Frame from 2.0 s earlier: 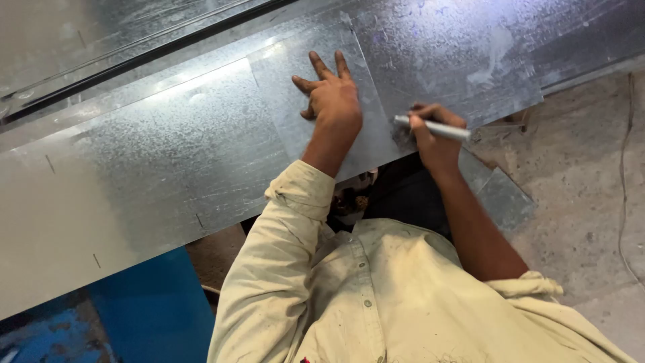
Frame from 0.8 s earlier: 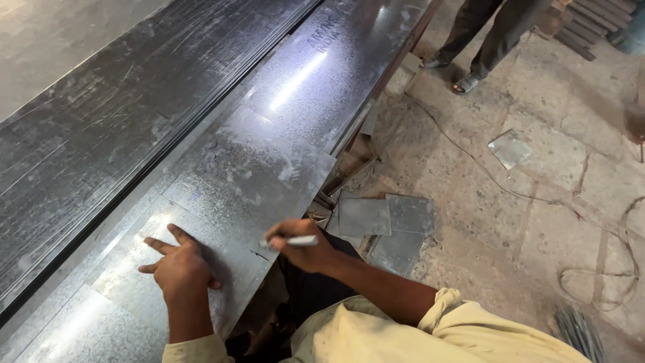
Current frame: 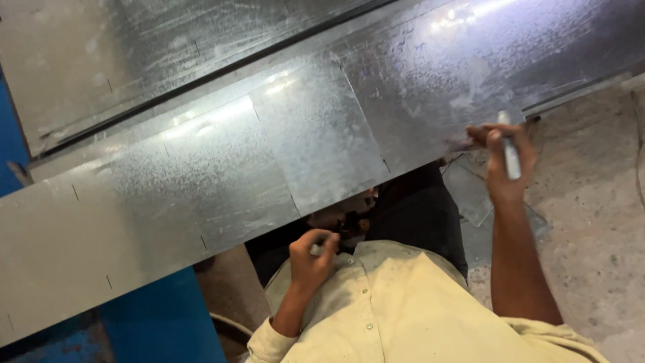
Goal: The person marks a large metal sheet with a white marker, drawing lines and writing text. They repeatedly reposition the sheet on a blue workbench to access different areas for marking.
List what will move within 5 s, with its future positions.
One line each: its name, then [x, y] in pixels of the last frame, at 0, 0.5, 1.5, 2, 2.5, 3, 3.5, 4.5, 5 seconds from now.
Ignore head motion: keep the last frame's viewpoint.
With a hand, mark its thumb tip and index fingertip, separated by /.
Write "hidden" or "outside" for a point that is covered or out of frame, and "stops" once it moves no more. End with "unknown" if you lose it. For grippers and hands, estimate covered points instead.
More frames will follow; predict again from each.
white marker pen: [509, 147] [518, 106] [436, 150] [389, 167] [383, 191] [401, 185] [405, 172] [399, 158] [394, 157]
small rectangular metal template plate: [321, 136] [321, 136] [321, 136] [234, 165] [313, 155] [333, 141] [330, 133] [329, 122] [324, 121]
long galvanized sheet with tick marks: [232, 176] [228, 185] [188, 197] [187, 174] stops
left hand: [336, 236]/[331, 237] [281, 220]/[302, 230] [213, 261]/[236, 269] [247, 176]/[209, 172] [324, 193]/[289, 177] [314, 232]/[284, 191] [316, 217]/[292, 182] [310, 201]/[284, 170] [308, 203]/[296, 179]
right hand: [494, 134]/[487, 131] [503, 96]/[502, 92] [417, 133]/[421, 131] [366, 155]/[369, 148] [359, 209]/[363, 178] [373, 201]/[384, 177] [372, 193]/[385, 159] [368, 183]/[381, 149] [363, 180]/[376, 147]

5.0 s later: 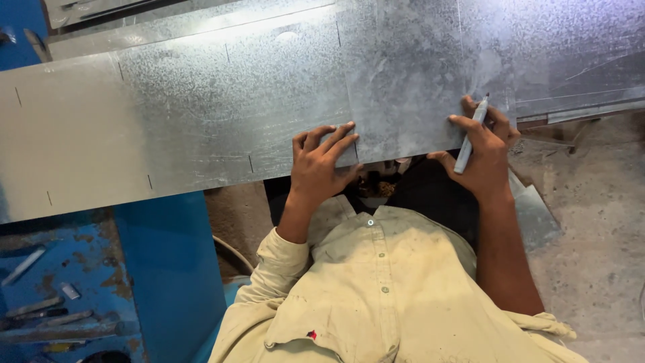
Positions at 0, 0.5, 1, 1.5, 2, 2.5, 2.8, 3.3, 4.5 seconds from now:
white marker pen: [472, 135] [472, 138] [495, 141] [498, 139] [497, 146] [500, 143] [500, 142] [498, 138] [487, 19]
left hand: [360, 166]/[354, 136] [360, 167]/[355, 137] [365, 164]/[351, 122] [360, 158]/[356, 128] [362, 157]/[356, 131] [363, 155]/[357, 129] [363, 155]/[357, 128] [360, 153]/[354, 128] [409, 89]/[428, 27]
right hand: [427, 154]/[454, 120] [428, 157]/[456, 121] [453, 151]/[471, 125] [470, 140]/[474, 129] [468, 142]/[473, 136] [474, 141]/[477, 133] [473, 138]/[476, 132] [472, 136]/[475, 131] [472, 1]/[471, 1]

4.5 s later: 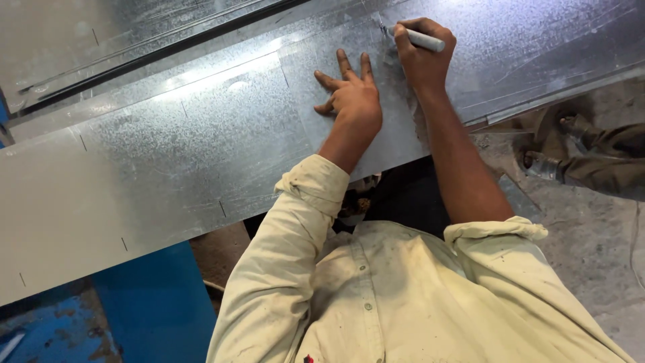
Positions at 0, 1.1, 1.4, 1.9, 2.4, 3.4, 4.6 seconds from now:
white marker pen: [418, 38] [456, 107] [461, 156] [456, 154] [467, 142] [420, 163] [547, 141]
small rectangular metal template plate: [348, 101] [348, 101] [348, 101] [348, 101] [348, 101] [348, 101] [520, 109]
long galvanized sheet with tick marks: [202, 156] [202, 156] [202, 156] [202, 156] [202, 156] [202, 156] [210, 176]
left hand: [360, 117]/[364, 53] [357, 119]/[359, 52] [350, 117]/[361, 49] [357, 132]/[366, 55] [359, 140]/[363, 56] [362, 157]/[339, 118] [187, 274]/[204, 256]
right hand: [399, 24]/[398, 23] [430, 93]/[429, 91] [442, 141]/[441, 139] [437, 141]/[437, 137] [443, 134]/[444, 131] [400, 157]/[410, 138] [539, 147]/[524, 142]

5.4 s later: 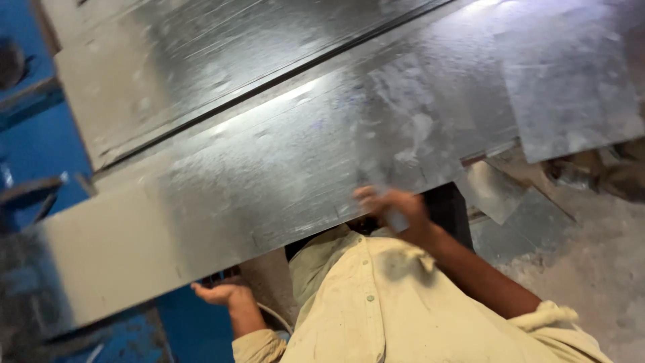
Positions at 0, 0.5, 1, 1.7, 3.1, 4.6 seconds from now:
white marker pen: [388, 207] hidden hidden [368, 194] [342, 211] [377, 216]
long galvanized sheet with tick marks: [237, 197] [223, 191] [230, 171] [238, 195] [237, 191] [263, 190]
left hand: [189, 286]/[195, 264] [187, 269]/[194, 247] [184, 268]/[194, 247] [169, 283]/[169, 273] [158, 286]/[162, 277] [252, 259]/[262, 244]

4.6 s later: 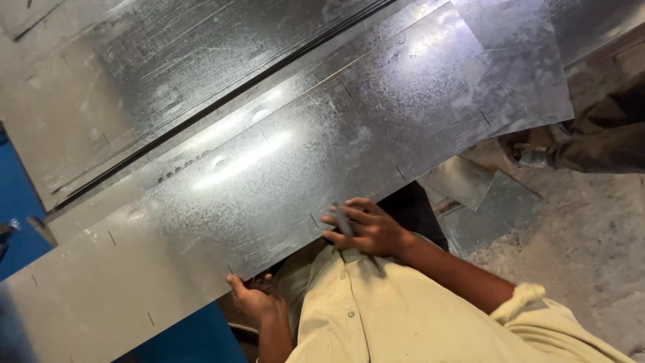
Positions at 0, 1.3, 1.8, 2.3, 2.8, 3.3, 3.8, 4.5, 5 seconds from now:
white marker pen: [343, 222] [345, 226] [497, 133] [544, 86] [295, 224] [237, 239] [254, 224] [333, 166] [271, 210]
long galvanized sheet with tick marks: [232, 207] [268, 198] [270, 172] [248, 174] [205, 210] [189, 217] [194, 214] [198, 223] [210, 209]
left hand: [226, 279]/[236, 262] [119, 349]/[127, 323] [191, 301]/[202, 269] [294, 273]/[301, 276] [183, 325]/[195, 312] [119, 361]/[128, 345] [128, 349]/[140, 336] [173, 352]/[187, 337] outside
right hand: [338, 243]/[329, 233] [344, 233]/[346, 231] [454, 136]/[464, 144] [506, 102]/[509, 104] [282, 239]/[279, 240] [241, 261]/[228, 251] [246, 241]/[245, 233] [325, 164]/[323, 162] [270, 239]/[258, 221]

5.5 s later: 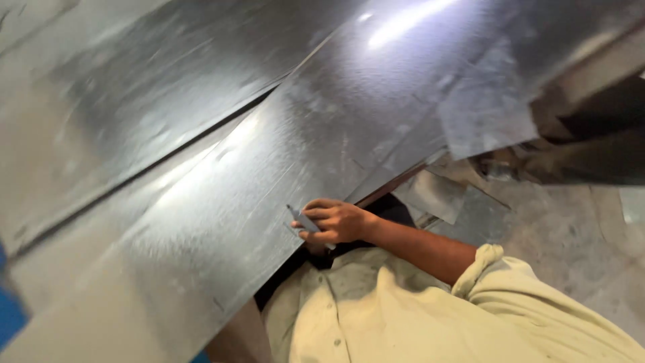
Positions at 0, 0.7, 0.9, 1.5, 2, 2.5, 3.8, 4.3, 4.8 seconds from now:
white marker pen: [307, 224] [404, 130] [440, 88] [330, 175] [310, 190] [332, 164] hidden hidden [480, 130]
small rectangular metal template plate: [486, 111] [486, 111] [486, 111] hidden hidden hidden [507, 108] [457, 112] [409, 116]
long galvanized sheet with tick marks: [262, 192] [309, 135] [291, 146] [211, 169] [244, 154] [221, 164] [282, 76] [282, 76] hidden
long galvanized sheet with printed logo: [413, 151] [413, 151] [413, 151] [413, 151] [413, 151] [413, 151] [329, 159] [328, 166] [314, 161]
left hand: [147, 295]/[146, 298] [215, 264]/[212, 260] [260, 246]/[263, 245] [126, 357]/outside outside outside [76, 309]/[73, 323] [95, 303]/[92, 316] [235, 235]/[229, 239]
right hand: [307, 233]/[306, 232] [392, 142]/[400, 142] [427, 106]/[426, 104] [319, 187]/[312, 186] [301, 202]/[295, 196] [319, 176]/[319, 173] [511, 109]/[516, 99] unknown

